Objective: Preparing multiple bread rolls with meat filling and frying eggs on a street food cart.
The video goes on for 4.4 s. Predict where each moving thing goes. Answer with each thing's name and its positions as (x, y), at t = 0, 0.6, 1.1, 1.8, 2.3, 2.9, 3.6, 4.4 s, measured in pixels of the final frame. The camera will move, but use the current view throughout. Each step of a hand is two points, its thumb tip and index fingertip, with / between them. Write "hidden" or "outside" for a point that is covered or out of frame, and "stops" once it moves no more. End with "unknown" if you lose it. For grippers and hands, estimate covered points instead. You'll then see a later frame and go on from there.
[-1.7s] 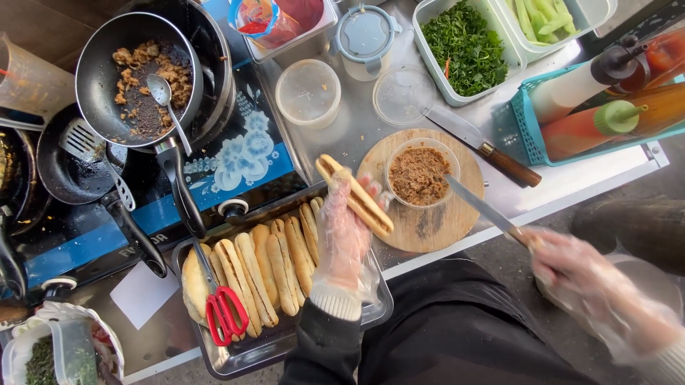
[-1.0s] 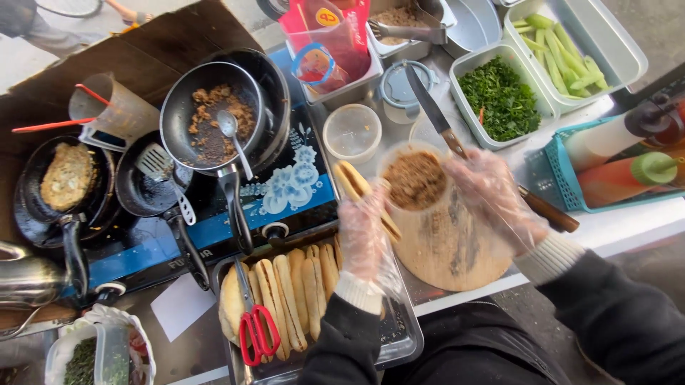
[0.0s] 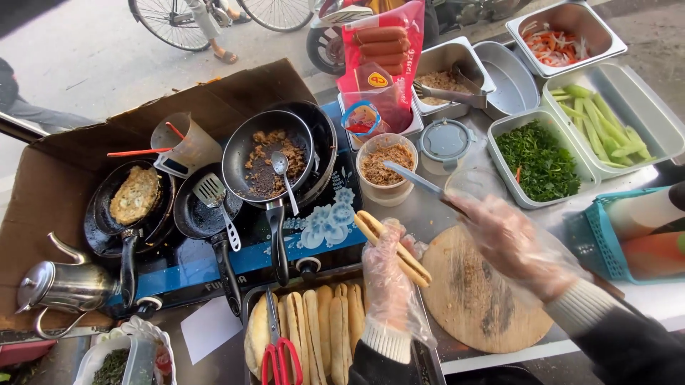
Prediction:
slit bread roll: (393, 248) (455, 255) (431, 290) stops
narrow wooden-handled knife: (433, 189) (477, 236) (462, 264) stops
metal spoon: (285, 178) (285, 178) (285, 178) (279, 176) (298, 141) (407, 157) (415, 148) (391, 166)
left hand: (395, 223)/(395, 231) (471, 266)/(446, 256) (280, 322)/(277, 322) (311, 269)/(306, 268) (307, 268)/(314, 268) (392, 177)/(374, 163) (388, 175)/(361, 157) (398, 176)/(357, 158)
right hand: (465, 225)/(447, 194) (513, 258)/(521, 277) (512, 251)/(503, 246) (287, 217)/(283, 188) (319, 129)/(309, 130) (416, 166)/(404, 164) (465, 153)/(432, 143) (423, 182)/(409, 169)

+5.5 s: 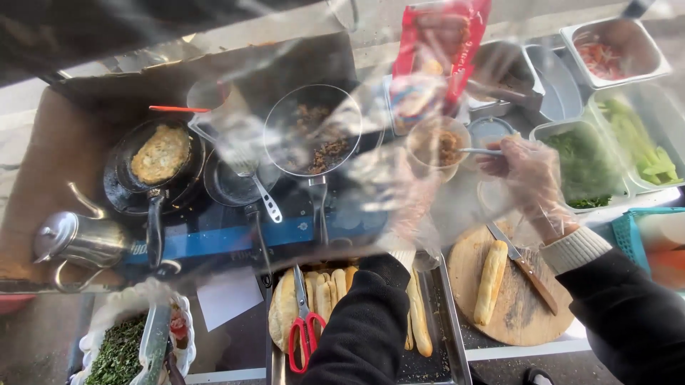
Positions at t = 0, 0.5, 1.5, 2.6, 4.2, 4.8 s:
metal spoon: (469, 150) (467, 136) (319, 123) (359, 119) (343, 113) (328, 156)
left hand: (454, 164)/(406, 141) (337, 219)/(298, 203) (334, 207)/(328, 202) (335, 209)/(323, 203) (326, 212)/(322, 208) (329, 208)/(325, 206)
right hand: (503, 143)/(484, 150) (520, 108)/(509, 98) (342, 120)/(331, 126) (389, 111)/(385, 111) (381, 120)/(375, 118) (361, 159)/(348, 145)

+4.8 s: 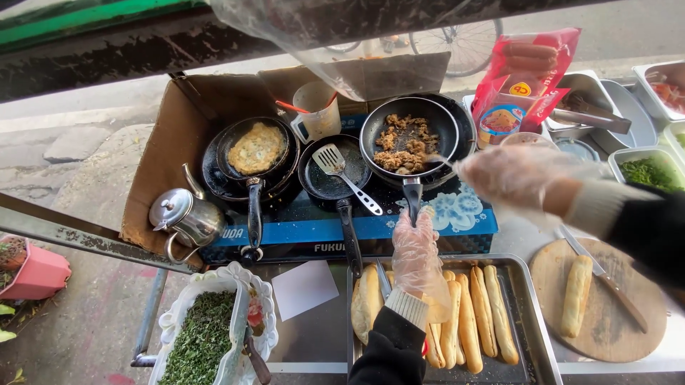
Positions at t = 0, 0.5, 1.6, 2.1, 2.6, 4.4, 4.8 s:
metal spoon: (439, 160) (441, 133) (429, 140) (452, 137) (534, 145) (483, 122) (425, 148)
left hand: (427, 210)/(413, 210) (421, 209)/(417, 205) (424, 210)/(408, 207) (425, 208)/(412, 207) (464, 254)/(470, 260) (486, 222)/(472, 193) (428, 231)/(406, 209)
right hand: (476, 163)/(457, 152) (482, 136)/(491, 157) (453, 145)/(450, 141) (477, 154)/(479, 145) (581, 162)/(572, 151) (515, 165)/(504, 169) (490, 166)/(472, 148)

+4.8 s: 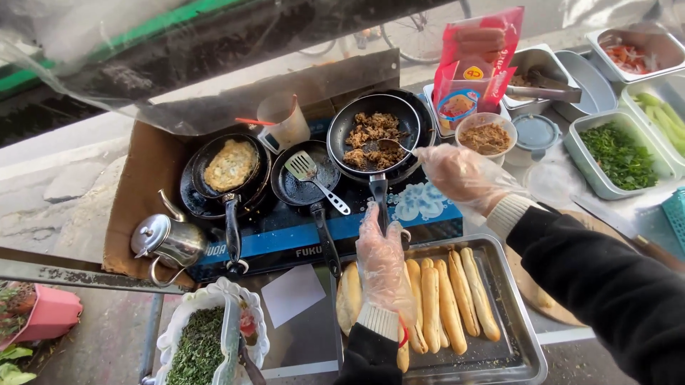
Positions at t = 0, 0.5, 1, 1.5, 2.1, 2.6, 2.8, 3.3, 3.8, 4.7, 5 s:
slit bread roll: (546, 269) (546, 269) (546, 269) (546, 269) (546, 269) (546, 269) (546, 269) (546, 269) (546, 269) (559, 251) (575, 245)
pale bread roll: (479, 294) (479, 294) (479, 294) (479, 294) (479, 294) (479, 294) (479, 294) (479, 294) (471, 277) (489, 279) (489, 279)
clear round plastic lid: (552, 182) (550, 174) (548, 166) (481, 130) (491, 134) stops
metal spoon: (387, 144) (403, 154) stops
slotted metal spatula: (316, 182) (316, 182) (316, 182) (316, 182) (316, 182) (312, 176) (300, 185) (314, 185) stops
red-handled scissors: (372, 310) (372, 310) (372, 310) (372, 310) (372, 310) (372, 310) (372, 310) (372, 310) (372, 310) (428, 303) (503, 260)
left hand: (399, 223)/(378, 205) (400, 251)/(378, 230) (447, 267)/(436, 252) (447, 283)/(435, 268) (251, 255)/(230, 253) (248, 238)/(229, 228) (287, 273)/(281, 259) (326, 186)/(338, 192) (323, 256)/(338, 268) (407, 319)/(412, 297) (488, 259)/(483, 249)
right hand: (449, 153)/(430, 138) (513, 176)/(523, 192) (562, 161)/(552, 165) (500, 136)/(504, 138) (378, 220)/(369, 199) (331, 179)/(335, 186) (320, 262)/(325, 260) (419, 270)/(414, 276) (467, 309)/(476, 289) (553, 247)/(554, 253) (585, 253)/(569, 248)

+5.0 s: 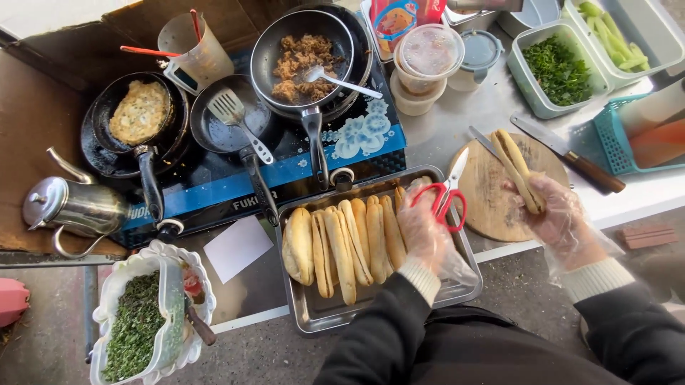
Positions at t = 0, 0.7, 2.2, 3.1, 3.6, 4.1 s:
slit bread roll: (518, 171) (231, 240) (209, 216) (258, 230) (292, 220) (405, 203)
slotted metal spatula: (241, 124) (232, 127) (231, 139) stops
red-handled scissors: (446, 192) (479, 173) stops
left hand: (431, 193)/(428, 184) (218, 201)/(253, 215) (183, 190)/(210, 194) (207, 226)/(241, 177) (290, 227)/(266, 193) (393, 234)/(403, 209)
right hand: (526, 178)/(512, 175) (234, 132)/(251, 144) (239, 197)/(236, 189) (278, 197)/(255, 191) (333, 212)/(285, 218) (400, 208)/(407, 156)

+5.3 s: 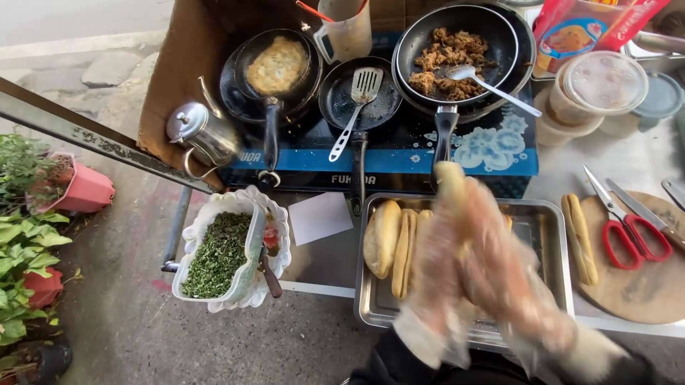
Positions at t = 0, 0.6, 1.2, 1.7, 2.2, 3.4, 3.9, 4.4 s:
pale bread roll: (452, 209) (488, 218) (581, 205) (590, 214) stops
golden bread roll: (492, 237) (492, 237) (492, 237) (515, 207) (253, 155) (322, 156) (379, 211) (445, 216)
left hand: (438, 218)/(462, 170) (491, 256)/(477, 222) (536, 298)/(540, 272) (525, 202)/(530, 183) (237, 138)/(277, 138) (357, 192)/(372, 189) (363, 195)/(397, 197) (456, 228)/(465, 214)
right hand: (462, 183)/(461, 177) (490, 159)/(462, 164) (559, 209)/(603, 162) (521, 246)/(539, 206) (329, 158)/(328, 158) (313, 146)/(268, 140) (439, 275)/(413, 207) (484, 272)/(478, 240)

